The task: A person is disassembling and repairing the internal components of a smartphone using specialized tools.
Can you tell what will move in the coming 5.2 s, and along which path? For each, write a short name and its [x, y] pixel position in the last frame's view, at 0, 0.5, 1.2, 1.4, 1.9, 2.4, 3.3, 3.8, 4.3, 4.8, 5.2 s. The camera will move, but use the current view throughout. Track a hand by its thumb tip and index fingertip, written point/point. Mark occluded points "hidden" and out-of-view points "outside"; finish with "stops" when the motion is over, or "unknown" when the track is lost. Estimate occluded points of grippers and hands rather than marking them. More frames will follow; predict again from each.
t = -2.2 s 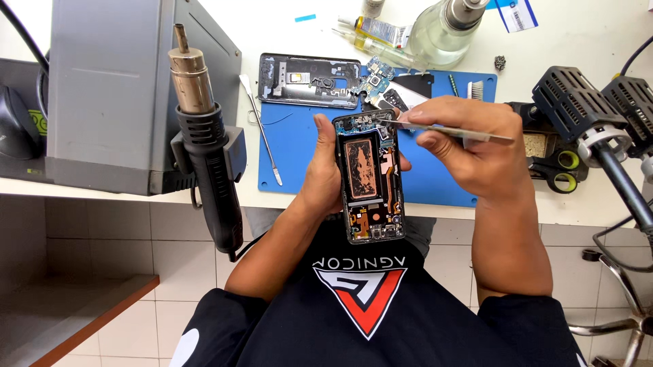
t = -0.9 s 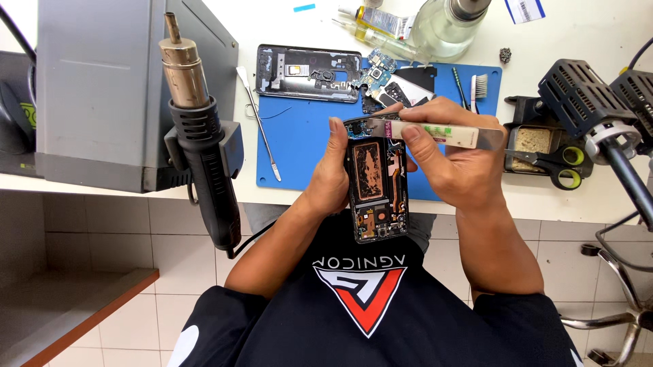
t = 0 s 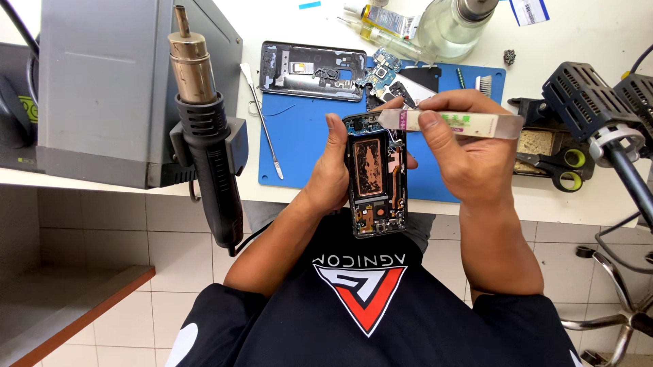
opened smartphone chassis: [375, 175] [378, 171] [379, 169] [380, 167] [380, 166] [381, 164] [363, 165] [345, 162] [329, 140] [333, 134] [363, 143]
flat metal pry tool with label: [451, 123] [439, 125] [432, 126] [433, 121] [431, 117] [432, 116] [468, 135] [416, 136] [381, 137] hidden hidden
left hand: [331, 115]/[397, 101] [334, 104]/[410, 103] [330, 123]/[393, 95] [330, 121]/[395, 93] [333, 119]/[395, 93] [335, 117]/[396, 90] [318, 106]/[381, 86] [286, 114]/[349, 82] [262, 98]/[333, 59] [276, 89]/[367, 109] [305, 87]/[394, 77]
right hand: [424, 113]/[425, 108] [412, 116]/[413, 114] [411, 116]/[412, 113] [414, 114]/[415, 111] [416, 109]/[417, 107] [420, 106]/[418, 105] [453, 137]/[437, 114] [415, 140]/[411, 135] [388, 147]/[393, 134] [379, 141]/[368, 135] [360, 131]/[379, 102]

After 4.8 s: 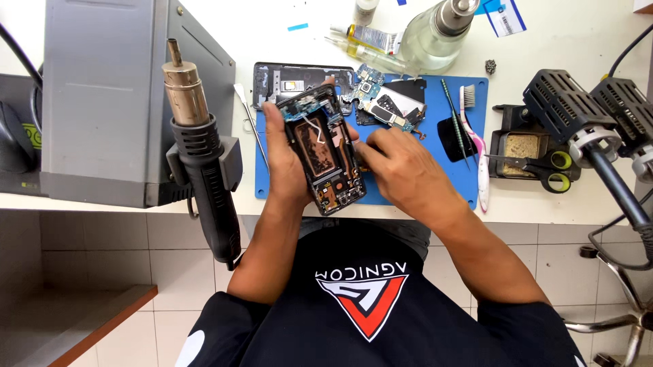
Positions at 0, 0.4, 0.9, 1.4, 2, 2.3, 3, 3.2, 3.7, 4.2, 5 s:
opened smartphone chassis: [321, 150] [350, 158] [355, 165] [357, 167] [356, 167] [355, 169] [355, 168] [354, 168] [357, 168] [357, 170] [346, 165]
left hand: [265, 110]/[353, 125] [291, 108]/[377, 94] [307, 102]/[381, 113] [319, 97]/[389, 118] [316, 95]/[398, 120] [316, 97]/[396, 121] [314, 100]/[389, 113] [314, 99]/[388, 113] [320, 104]/[385, 120] [316, 118]/[378, 97] [293, 118]/[358, 91]
right hand: [368, 154]/[358, 149] [347, 146]/[362, 119] [352, 128]/[352, 129] [357, 130]/[360, 135] [361, 131]/[372, 118] [362, 126]/[368, 119] [367, 123]/[366, 126] [367, 122]/[367, 127] [360, 123]/[367, 109] [370, 137]/[382, 129] [397, 130]/[409, 115]

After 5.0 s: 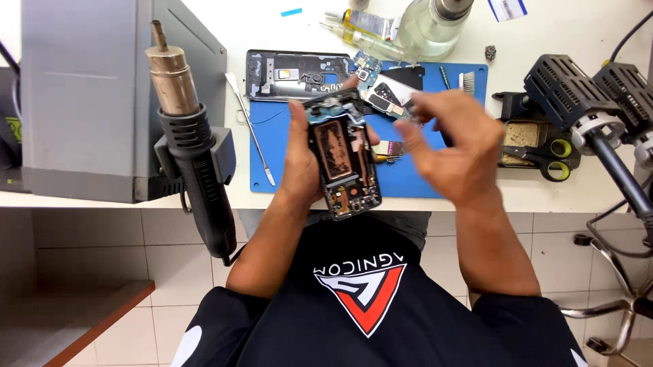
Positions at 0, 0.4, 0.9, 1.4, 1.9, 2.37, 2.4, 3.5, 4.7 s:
opened smartphone chassis: [343, 155] [317, 146] [313, 142] [336, 159] [341, 162] [342, 161] [342, 162] [343, 163] [346, 166]
gold precision screwdriver: [385, 158] [385, 158] [371, 156] [440, 65] [420, 59] [411, 62] [411, 62] [404, 85] [405, 88]
left hand: [288, 106]/[355, 78] [244, 102]/[351, 105] [243, 98]/[333, 84] [288, 103]/[350, 89] [297, 103]/[355, 95] [300, 103]/[356, 96] [300, 103]/[356, 96] [299, 108]/[362, 99] [303, 112]/[365, 103]
right hand: [396, 118]/[408, 102] [392, 144]/[388, 144] [391, 160]/[391, 157] [406, 95]/[492, 23] [388, 96]/[467, 41] [386, 96]/[457, 44] [385, 96]/[456, 44] [392, 111]/[438, 69] [401, 112]/[432, 78]

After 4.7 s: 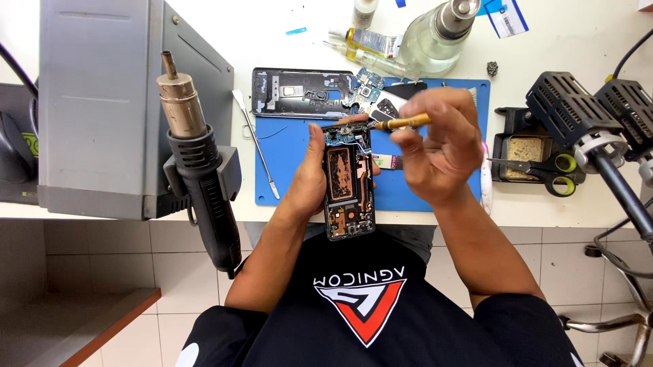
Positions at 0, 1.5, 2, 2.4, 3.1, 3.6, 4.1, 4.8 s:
gold precision screwdriver: [400, 122] [400, 120] [401, 123] [409, 118] [411, 115] [421, 113] [402, 123] [389, 134]
left hand: [306, 129]/[367, 119] [308, 130]/[367, 118] [309, 130]/[368, 118] [308, 127]/[368, 115] [307, 128]/[367, 115] [308, 122]/[364, 113] [315, 143]/[356, 101] [338, 149]/[364, 107]
right hand: [402, 131]/[432, 100] [413, 122]/[434, 92] [415, 126]/[434, 95] [428, 120]/[452, 92] [430, 116]/[454, 92] [441, 106]/[466, 84] [379, 118]/[377, 109] [369, 120]/[371, 117]

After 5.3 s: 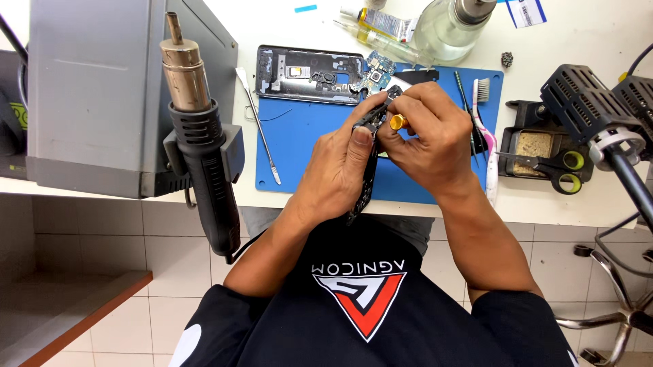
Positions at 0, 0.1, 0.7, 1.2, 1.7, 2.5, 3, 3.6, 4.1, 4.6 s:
opened smartphone chassis: [368, 159] [368, 161] [363, 175] [351, 163] [351, 162] [352, 163] stops
gold precision screwdriver: [400, 123] [404, 122] [430, 121] [444, 106] [440, 92] [433, 98] [417, 106] [425, 105] [443, 96] [467, 79]
left hand: [361, 133]/[386, 97] [351, 127]/[384, 97] [320, 110]/[385, 98] [308, 101]/[370, 94] [311, 102]/[370, 93] [312, 103]/[370, 96] [320, 105]/[374, 95] [324, 108]/[376, 99] [323, 109]/[375, 97] [311, 121]/[382, 102]
right hand: [393, 105]/[390, 110] [399, 105]/[394, 110] [405, 115]/[406, 128] [441, 99]/[417, 106] [441, 86]/[465, 76] [435, 93]/[456, 84] [425, 106]/[462, 87] [429, 106]/[470, 78] [435, 98]/[505, 61] [462, 72]/[531, 37]

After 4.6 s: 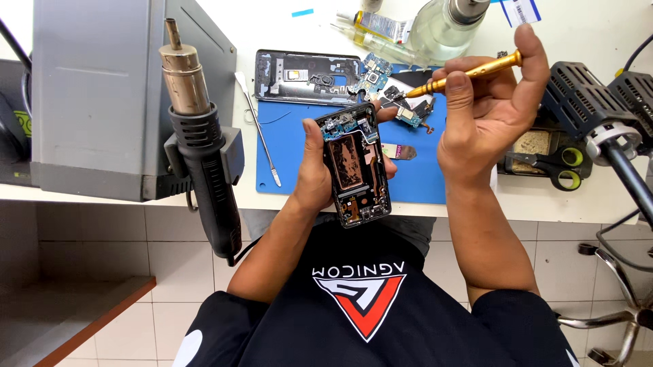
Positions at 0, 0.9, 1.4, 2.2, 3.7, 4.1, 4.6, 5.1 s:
opened smartphone chassis: [354, 165] [356, 157] [356, 159] [360, 149] [371, 157] [361, 152] [312, 134] [343, 137]
gold precision screwdriver: [461, 75] [458, 77] [448, 78] [451, 75] [451, 77] [453, 80] hidden hidden
left hand: [308, 121]/[379, 101] [308, 110]/[383, 98] [315, 107]/[384, 100] [317, 94]/[395, 99] [339, 124]/[396, 90] [318, 115]/[386, 85] [231, 120]/[298, 60] [276, 89]/[345, 50]
right hand: [457, 69]/[524, 32] [458, 70]/[522, 32] [446, 69]/[504, 28] [447, 68]/[507, 30] [441, 70]/[494, 29] [446, 70]/[500, 25] [364, 134]/[366, 130] [383, 128]/[372, 125]

